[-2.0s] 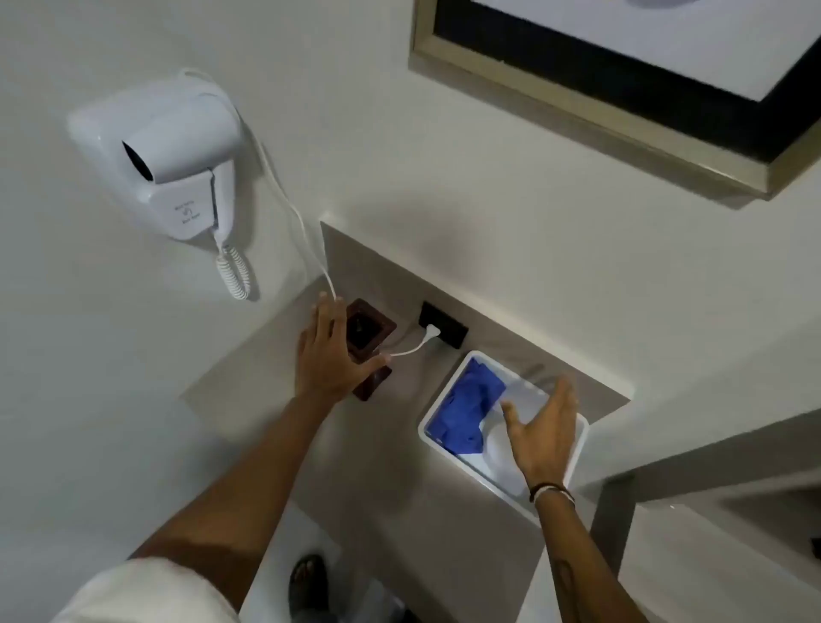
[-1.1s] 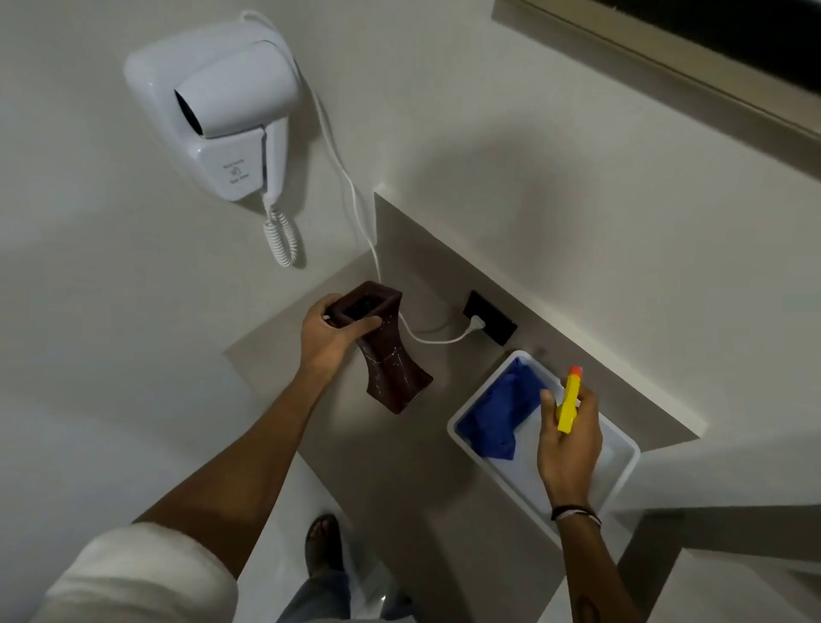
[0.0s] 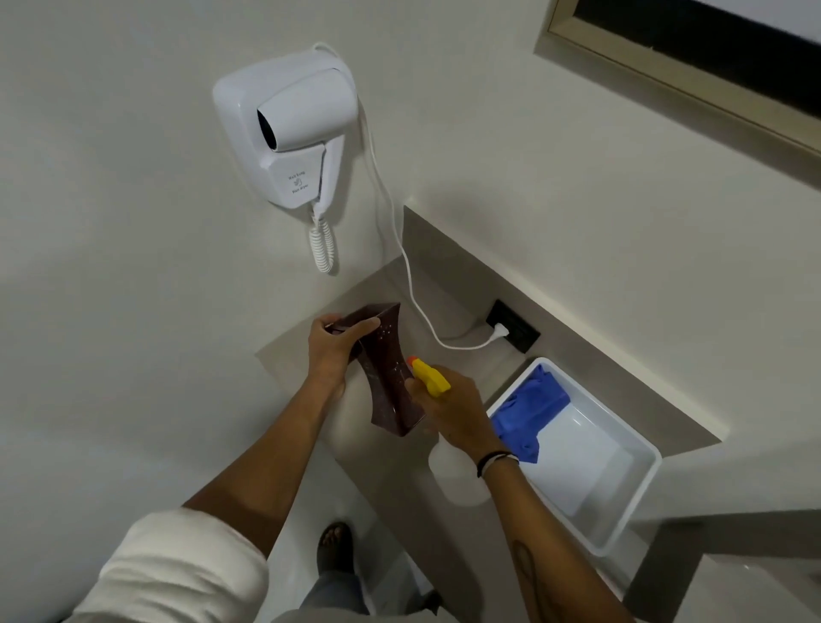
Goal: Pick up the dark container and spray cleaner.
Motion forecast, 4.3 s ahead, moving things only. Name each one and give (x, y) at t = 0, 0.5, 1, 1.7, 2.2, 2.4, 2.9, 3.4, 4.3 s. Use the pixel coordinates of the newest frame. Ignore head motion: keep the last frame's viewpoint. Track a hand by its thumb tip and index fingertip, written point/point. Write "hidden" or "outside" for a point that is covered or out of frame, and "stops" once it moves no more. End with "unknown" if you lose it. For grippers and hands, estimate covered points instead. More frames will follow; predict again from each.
spray bottle with yellow nozzle: (452, 437) (466, 447) (458, 444) (442, 439) (468, 456) (471, 459) (462, 453) (448, 453) (466, 457)
left hand: (379, 323)/(346, 315) (387, 333)/(343, 325) (379, 332)/(356, 312) (363, 337)/(341, 350) (356, 332)/(350, 349) (364, 326)/(356, 350) (368, 345)/(337, 346) (369, 330)/(337, 357) (362, 336)/(351, 370)
right hand: (412, 377)/(416, 386) (428, 393)/(435, 402) (418, 398)/(425, 404) (401, 398)/(415, 410) (430, 403)/(438, 417) (432, 405)/(443, 420) (421, 406)/(432, 415) (406, 409)/(419, 421) (426, 408)/(438, 421)

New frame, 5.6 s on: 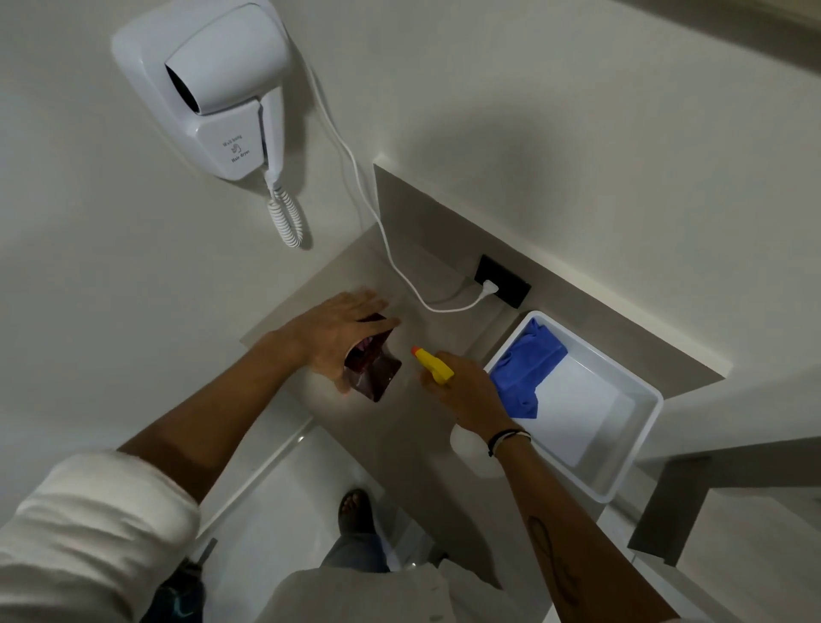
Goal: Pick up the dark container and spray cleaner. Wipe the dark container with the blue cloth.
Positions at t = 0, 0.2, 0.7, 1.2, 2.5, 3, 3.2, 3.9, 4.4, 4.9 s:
dark brown vase: (371, 360) (369, 353) (355, 343) (359, 343) (404, 352) (405, 349) (405, 347) (368, 353) (364, 355) (361, 356)
spray bottle with yellow nozzle: (467, 416) (460, 414) (443, 411) (481, 431) (599, 408) stops
blue cloth: (526, 367) (526, 367) (526, 367) (526, 367) (526, 367) (519, 368) (521, 368) (459, 347) (364, 355) (398, 343)
left hand: (352, 394)/(394, 317) (363, 368)/(384, 304) (350, 329)/(331, 307) (357, 328)/(336, 298) (436, 346)/(383, 299) (430, 346)/(381, 297) (425, 348)/(383, 294) (343, 333)/(338, 325) (342, 395)/(325, 332) (338, 395)/(321, 333)
right hand: (422, 371)/(430, 377) (414, 369)/(422, 376) (395, 366)/(403, 363) (442, 385)/(451, 391) (530, 429)/(565, 419) (499, 374)/(536, 338) (501, 372)/(534, 337) (458, 353)/(474, 328) (373, 388)/(364, 345) (400, 373)/(394, 334)

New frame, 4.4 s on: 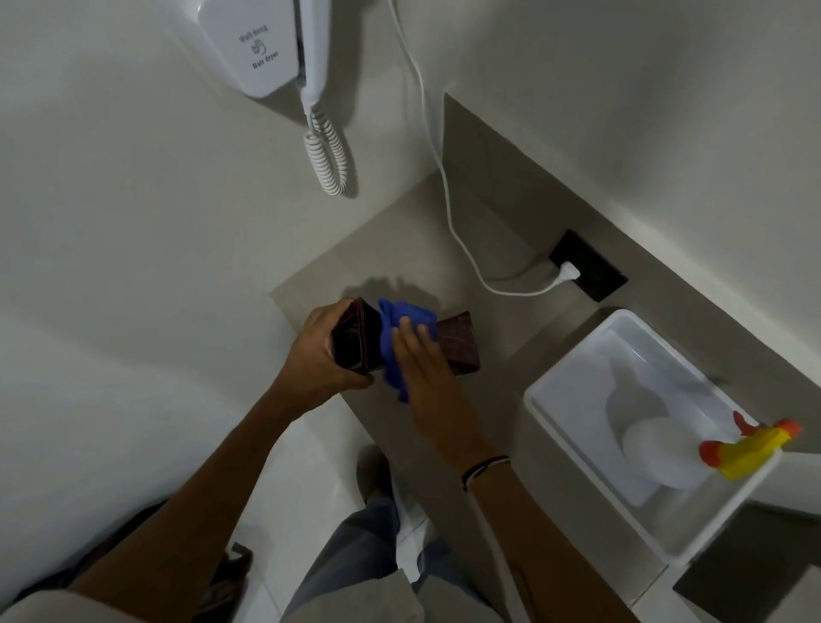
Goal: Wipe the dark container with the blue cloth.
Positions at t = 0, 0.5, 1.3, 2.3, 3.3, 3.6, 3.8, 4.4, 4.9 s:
blue cloth: (404, 342) (447, 331) (480, 341) (393, 342) (432, 336) (481, 371) (466, 360) (453, 348) (436, 348)
left hand: (372, 387)/(361, 308) (367, 385)/(355, 307) (374, 327)/(348, 298) (379, 373)/(354, 305) (387, 375)/(359, 306) (380, 338)/(353, 313) (355, 299)/(324, 268) (372, 375)/(350, 308) (376, 375)/(345, 302)
right hand: (409, 383)/(405, 331) (444, 367)/(443, 319) (490, 347)/(494, 308) (396, 364)/(397, 314) (431, 371)/(425, 323) (494, 366)/(488, 329) (476, 353)/(466, 321) (469, 348)/(461, 308) (424, 376)/(427, 325)

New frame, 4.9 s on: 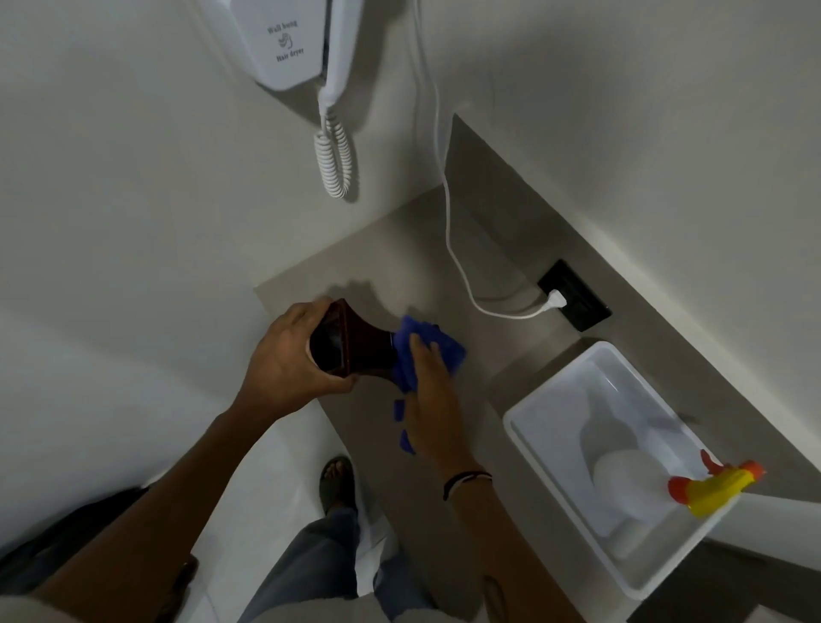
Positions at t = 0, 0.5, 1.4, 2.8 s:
dark brown vase: (381, 351) (381, 351) (386, 356) (421, 336)
blue cloth: (423, 362) (447, 383) (387, 356) (576, 404)
left hand: (361, 384)/(336, 306) (371, 374)/(333, 314) (369, 387)/(343, 330) (415, 352)/(442, 278)
right hand: (409, 389)/(416, 338) (459, 380)/(460, 342) (384, 403)/(385, 339) (597, 412)/(616, 379)

